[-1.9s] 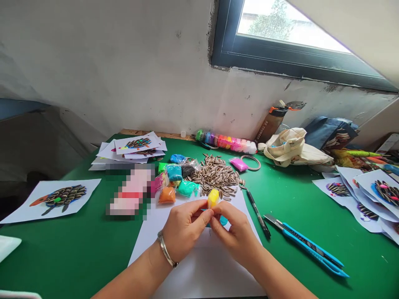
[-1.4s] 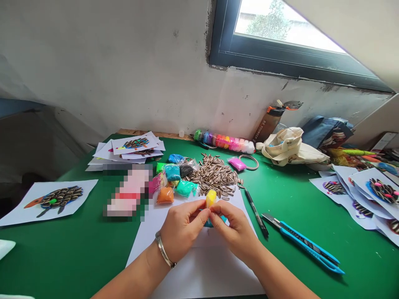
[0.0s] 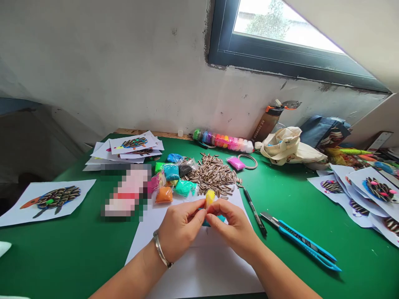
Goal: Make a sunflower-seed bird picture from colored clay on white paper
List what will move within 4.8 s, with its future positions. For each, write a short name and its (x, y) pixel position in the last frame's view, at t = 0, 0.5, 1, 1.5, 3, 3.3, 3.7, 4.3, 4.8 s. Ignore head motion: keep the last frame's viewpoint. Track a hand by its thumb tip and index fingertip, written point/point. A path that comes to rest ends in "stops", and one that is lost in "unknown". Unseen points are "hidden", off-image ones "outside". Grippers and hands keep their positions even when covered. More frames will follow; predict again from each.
bag of yellow clay: (210, 198) (210, 198) (208, 202) (207, 203) (205, 210) (203, 207) (202, 204) (206, 217) (209, 241)
left hand: (206, 211)/(214, 208) (211, 213)/(215, 208) (202, 213)/(199, 230) (202, 216)/(194, 231) (215, 214)/(205, 236) (211, 212)/(201, 237) (211, 213)/(202, 236) (219, 223)/(206, 248) (218, 217)/(207, 249)
right hand: (209, 217)/(207, 218) (209, 216)/(207, 221) (208, 221)/(207, 225) (208, 224)/(208, 230) (210, 226)/(209, 239) (210, 220)/(216, 232) (209, 222)/(216, 232) (213, 237)/(211, 250) (209, 237)/(207, 247)

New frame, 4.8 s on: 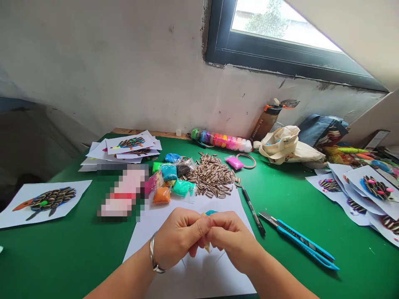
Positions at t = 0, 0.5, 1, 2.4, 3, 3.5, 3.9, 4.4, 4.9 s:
bag of yellow clay: (206, 243) (217, 207) (193, 192) (202, 206) (203, 205) (201, 206) (203, 210) (202, 209) (202, 213)
left hand: (215, 218)/(204, 250) (206, 215)/(201, 193) (201, 203)/(192, 183) (203, 214)/(203, 199) (205, 214)/(203, 199) (201, 212)/(202, 196) (205, 218)/(208, 196) (201, 215)/(208, 193) (199, 214)/(209, 195)
right hand: (206, 238)/(204, 249) (225, 210)/(232, 224) (212, 224)/(206, 208) (215, 206)/(216, 216) (217, 201)/(220, 213) (214, 206)/(213, 215) (215, 209)/(215, 220) (214, 213)/(210, 209) (211, 218)/(202, 206)

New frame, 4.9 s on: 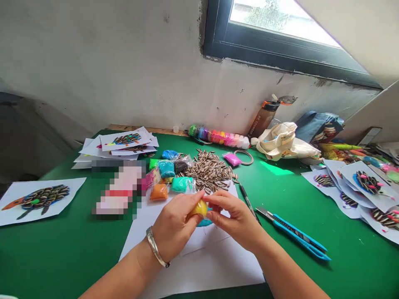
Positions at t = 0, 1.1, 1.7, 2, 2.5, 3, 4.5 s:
left hand: (196, 210)/(206, 191) (195, 210)/(203, 192) (200, 211)/(208, 197) (203, 213)/(209, 198) (206, 218)/(211, 205) (209, 218)/(212, 206) (207, 220)/(212, 198)
right hand: (208, 214)/(199, 202) (207, 217)/(204, 212) (207, 212)/(209, 211) (210, 207)/(210, 212) (208, 209)/(206, 210) (212, 217)/(210, 220) (208, 212)/(213, 221)

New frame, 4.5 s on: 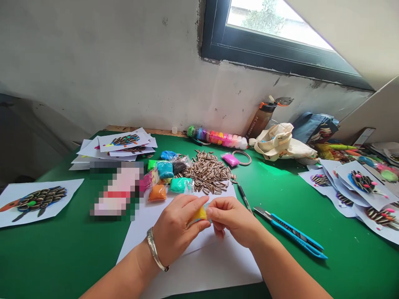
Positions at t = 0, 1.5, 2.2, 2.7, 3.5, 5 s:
bag of yellow clay: (199, 214) (173, 178) (171, 181) stops
left hand: (206, 220)/(210, 198) (182, 179)/(179, 165) (209, 196)/(215, 196) (210, 205)/(210, 201) (206, 197)/(205, 214) (209, 203)/(207, 209)
right hand: (206, 212)/(212, 221) (214, 196)/(208, 195) (212, 206)/(200, 201) (202, 211)/(195, 194) (196, 218)/(191, 208) (207, 205)/(202, 200)

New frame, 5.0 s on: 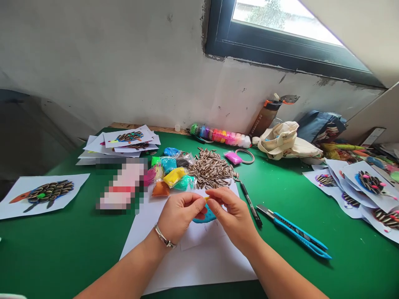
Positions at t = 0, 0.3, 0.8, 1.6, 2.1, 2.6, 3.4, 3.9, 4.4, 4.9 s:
small piece of yellow clay: (207, 199) (207, 201) (189, 221) (187, 223) (189, 220) stops
left hand: (211, 199)/(209, 205) (212, 200)/(209, 208) (188, 192)/(192, 192) (186, 197)/(192, 195) (186, 197)/(192, 196) (190, 211)/(194, 207) (190, 210)/(195, 204) stops
right hand: (209, 201)/(205, 196) (210, 199)/(207, 203) (194, 216)/(188, 220) (203, 223)/(187, 220) (207, 221)/(191, 216) (199, 226)/(193, 225) (202, 228)/(195, 227) (201, 230)/(199, 234) (202, 237)/(197, 239) (199, 243)/(190, 236)

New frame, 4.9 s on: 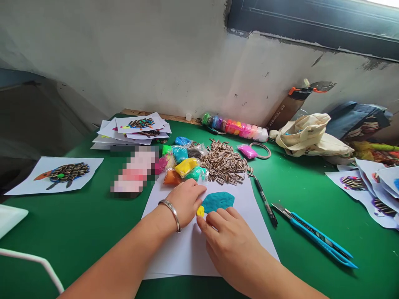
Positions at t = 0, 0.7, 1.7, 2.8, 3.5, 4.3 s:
right hand: (210, 234)/(200, 226) (208, 237)/(195, 218) (212, 251)/(198, 219) (214, 241)/(203, 226) (218, 229)/(201, 207) (217, 244)/(199, 217)

